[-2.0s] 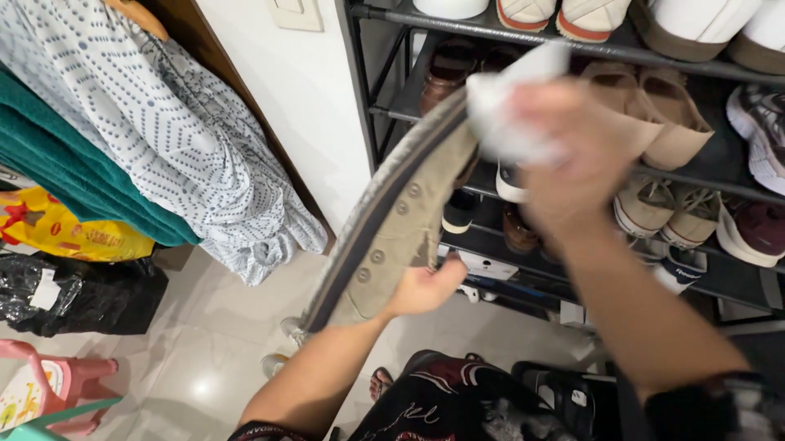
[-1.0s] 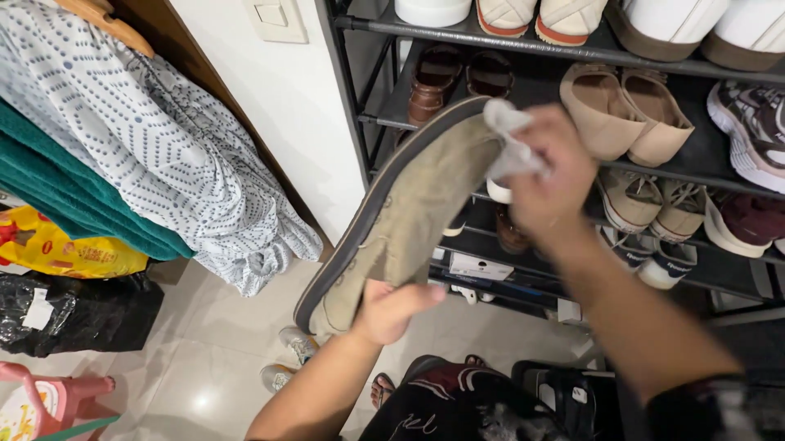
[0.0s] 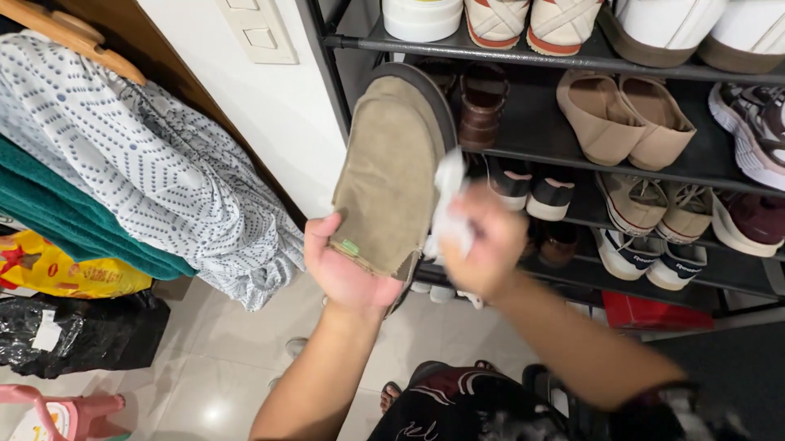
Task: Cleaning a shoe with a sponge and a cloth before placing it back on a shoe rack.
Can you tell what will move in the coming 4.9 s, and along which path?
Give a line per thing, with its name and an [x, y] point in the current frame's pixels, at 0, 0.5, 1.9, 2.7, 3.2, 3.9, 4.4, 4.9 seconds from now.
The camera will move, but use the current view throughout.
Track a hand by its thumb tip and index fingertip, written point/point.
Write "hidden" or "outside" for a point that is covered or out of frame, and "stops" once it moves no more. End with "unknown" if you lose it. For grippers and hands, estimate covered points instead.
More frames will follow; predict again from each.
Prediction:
khaki canvas slip-on shoe: [390, 184] [380, 184] [384, 209] [376, 245] [364, 268] [380, 231] [369, 129] [406, 127]
white cleaning wipe: [448, 208] [434, 226] [521, 184] [500, 146] [440, 172] [486, 153] [417, 265] [442, 256]
left hand: [331, 214]/[376, 166] [318, 219]/[363, 170] [321, 240]/[361, 192] [416, 303]/[416, 245] [429, 307]/[425, 249] [398, 302]/[402, 233] [292, 155]/[340, 100] [318, 123]/[365, 79]
right hand: [440, 218]/[452, 202] [448, 236]/[450, 224] [526, 165]/[534, 179] [502, 151]/[501, 144] [450, 184]/[433, 177] [463, 183]/[453, 178] [422, 262]/[418, 260] [427, 184]/[392, 183]

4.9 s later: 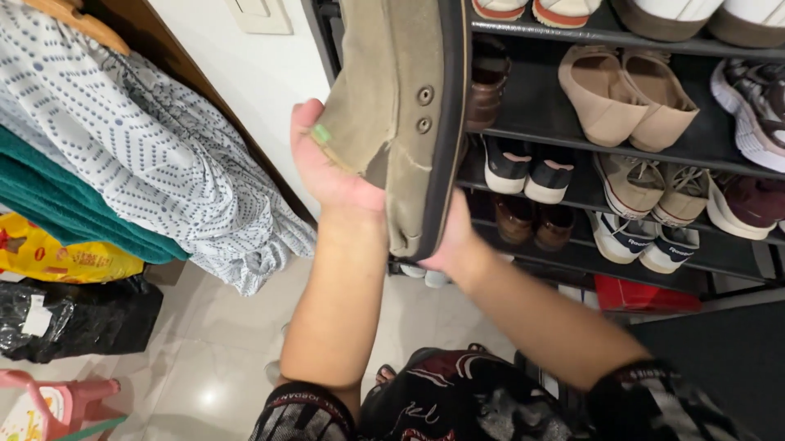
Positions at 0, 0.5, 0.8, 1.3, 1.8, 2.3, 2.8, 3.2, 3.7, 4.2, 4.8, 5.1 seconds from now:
khaki canvas slip-on shoe: [402, 110] [394, 116] [429, 149] [400, 245] [413, 174] [379, 167] [372, 178] [397, 165] [432, 169] [473, 186] [522, 204] [492, 211]
white cleaning wipe: [438, 243] [465, 233] [496, 202] [460, 140] [360, 204] [431, 160] [413, 220] [485, 221] [526, 158] [549, 132] [613, 79] [581, 112]
left hand: [312, 104]/[361, 57] [335, 123]/[370, 82] [420, 189]/[433, 182] [365, 210]/[385, 206] [325, 187]/[387, 188] [345, 170]/[365, 142] [330, 147]/[366, 132] [390, 148]/[403, 143] [500, 150]/[509, 144] [530, 124]/[533, 128] [590, 145]/[601, 156] [534, 147]/[552, 147]
right hand: [423, 170]/[388, 169] [453, 257]/[448, 220] [457, 231]/[486, 184] [457, 139]/[454, 121] [364, 220]/[363, 204] [475, 160]/[464, 127] [422, 259]/[404, 228] [474, 247]/[487, 208] [522, 121]/[532, 102] [573, 139]/[584, 117] [603, 77]/[625, 72] [563, 143]/[583, 142]

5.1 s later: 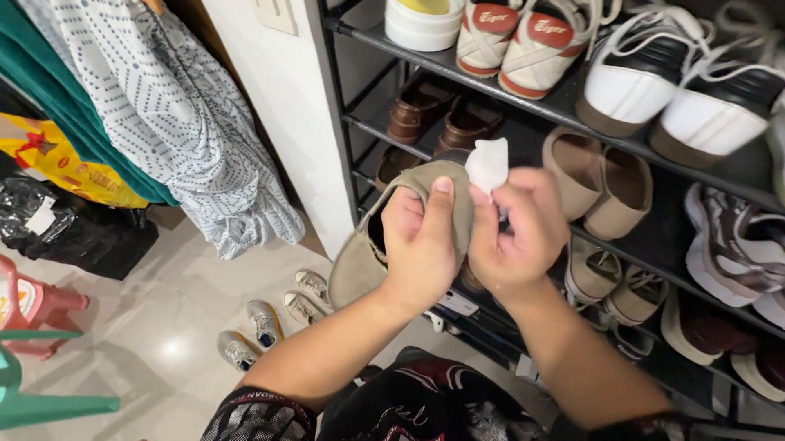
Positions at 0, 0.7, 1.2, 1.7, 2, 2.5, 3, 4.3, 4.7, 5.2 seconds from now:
khaki canvas slip-on shoe: [390, 230] [244, 154] [157, 113] [246, 199] [323, 243] [410, 308] [451, 266] [428, 261] stops
khaki canvas slip-on shoe: hidden hidden hidden [401, 242] [401, 242] [401, 242] [401, 242] [372, 259] [312, 226] [276, 178]
white cleaning wipe: [488, 167] [367, 198] [191, 172] [310, 264] [336, 298] [407, 352] hidden [364, 321] [327, 306] [254, 275]
left hand: [444, 186]/[459, 191] [258, 162]/[268, 154] [221, 228]/[226, 192] [279, 258]/[282, 257] [334, 319]/[332, 304] [378, 323]/[385, 321] [332, 302]/[336, 298] [330, 306]/[334, 286] [328, 267]/[338, 260] [289, 201]/[293, 179]
right hand: [469, 190]/[483, 194] [383, 198]/[382, 192] [230, 178]/[185, 139] [319, 295]/[306, 277] [346, 306]/[355, 263] [390, 353]/[405, 351] [443, 288]/[449, 289] [364, 314]/[374, 311] [301, 302]/[303, 296] [255, 275]/[254, 254]

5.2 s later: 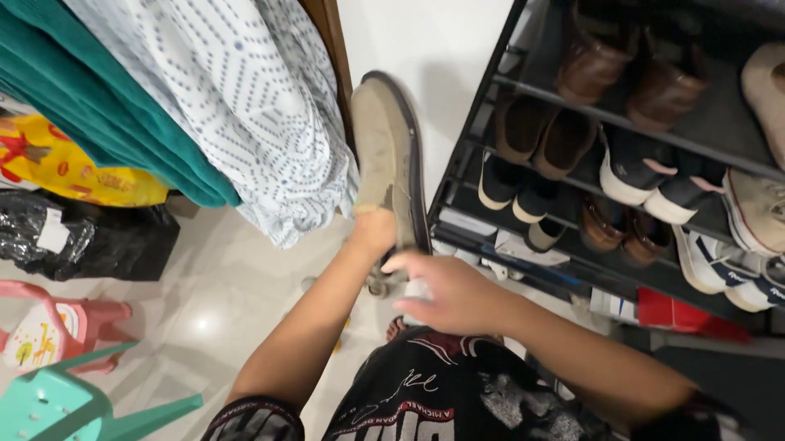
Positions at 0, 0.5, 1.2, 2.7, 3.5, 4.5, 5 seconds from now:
khaki canvas slip-on shoe: [390, 172] [449, 107] [453, 138] [346, 73] [390, 120] [413, 124] [365, 196]
white cleaning wipe: [417, 298] [506, 146] outside [387, 262] outside [433, 180] [412, 113]
left hand: [394, 194]/[394, 166] [453, 158]/[468, 125] [457, 187]/[475, 147] [376, 132]/[374, 97] [409, 147]/[410, 119] [416, 131]/[429, 128] [393, 180]/[421, 180]
right hand: [418, 296]/[407, 273] [507, 155]/[513, 143] outside [402, 250]/[393, 235] outside/[473, 7] [440, 210]/[449, 203] [432, 104]/[433, 89]

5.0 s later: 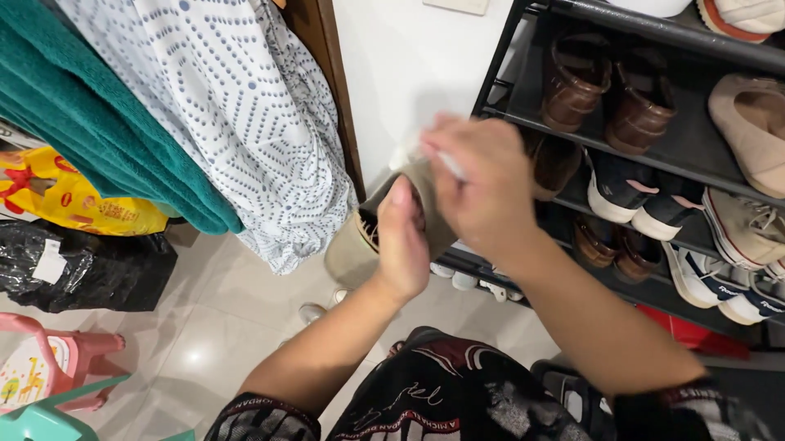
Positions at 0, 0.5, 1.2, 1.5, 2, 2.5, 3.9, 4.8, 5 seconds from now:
khaki canvas slip-on shoe: [374, 227] [358, 192] [389, 152] [411, 139] [410, 151] [404, 148] [340, 242] [347, 243] [360, 231]
white cleaning wipe: [420, 153] [416, 121] [472, 143] [443, 178] [446, 209] [490, 242] [393, 184] [443, 144] [474, 131]
left hand: [399, 208]/[425, 208] [363, 153]/[411, 143] [407, 135]/[396, 118] [392, 105]/[394, 95] [384, 108]/[388, 101] [334, 91]/[362, 66] [399, 227]/[399, 203] [387, 243]/[392, 223] [400, 246]/[408, 214]
right hand: [437, 145]/[438, 133] [463, 138]/[434, 106] [479, 135]/[481, 107] [446, 177]/[453, 172] [440, 227]/[443, 222] [458, 231]/[489, 203] [412, 185]/[394, 175] [451, 159]/[439, 149] [476, 125]/[481, 127]

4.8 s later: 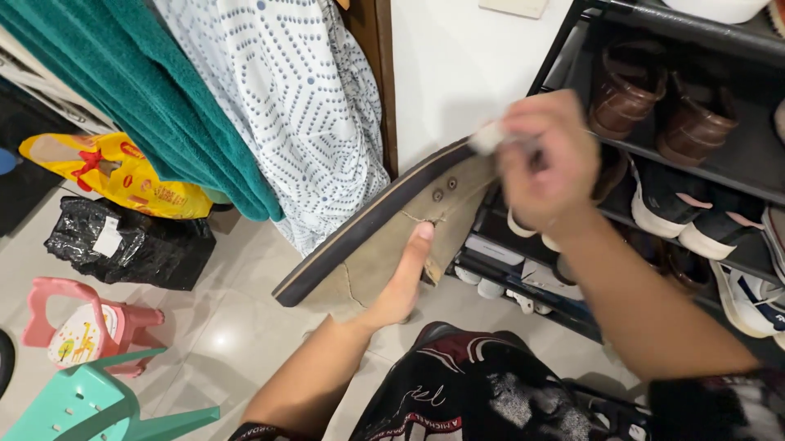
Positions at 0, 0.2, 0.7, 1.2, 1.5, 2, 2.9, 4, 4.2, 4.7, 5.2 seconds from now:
khaki canvas slip-on shoe: [390, 227] [403, 216] [481, 182] [616, 195] [637, 187] [598, 159] [687, 174] [639, 180] [609, 223] [543, 226] [582, 210]
white cleaning wipe: [493, 137] [524, 127] [633, 128] outside outside [768, 83] [675, 258] [657, 236] [774, 157] [677, 279] [604, 273]
left hand: [429, 229]/[434, 212] [441, 234]/[450, 204] [377, 186]/[475, 159] [510, 166]/[600, 165] [529, 156]/[631, 161] [505, 166]/[603, 128] [539, 174]/[696, 139] [536, 261]/[615, 204] [517, 253]/[634, 190] [584, 205]/[581, 210] [537, 280]/[532, 280]
right hand: [499, 153]/[490, 141] [528, 121]/[532, 124] [630, 136]/[638, 111] outside [766, 219]/[765, 216] [784, 133]/outside [738, 245]/[724, 232] [714, 243]/[699, 223] [724, 209]/[745, 190] [681, 266]/[659, 262] [645, 262]/[629, 252]

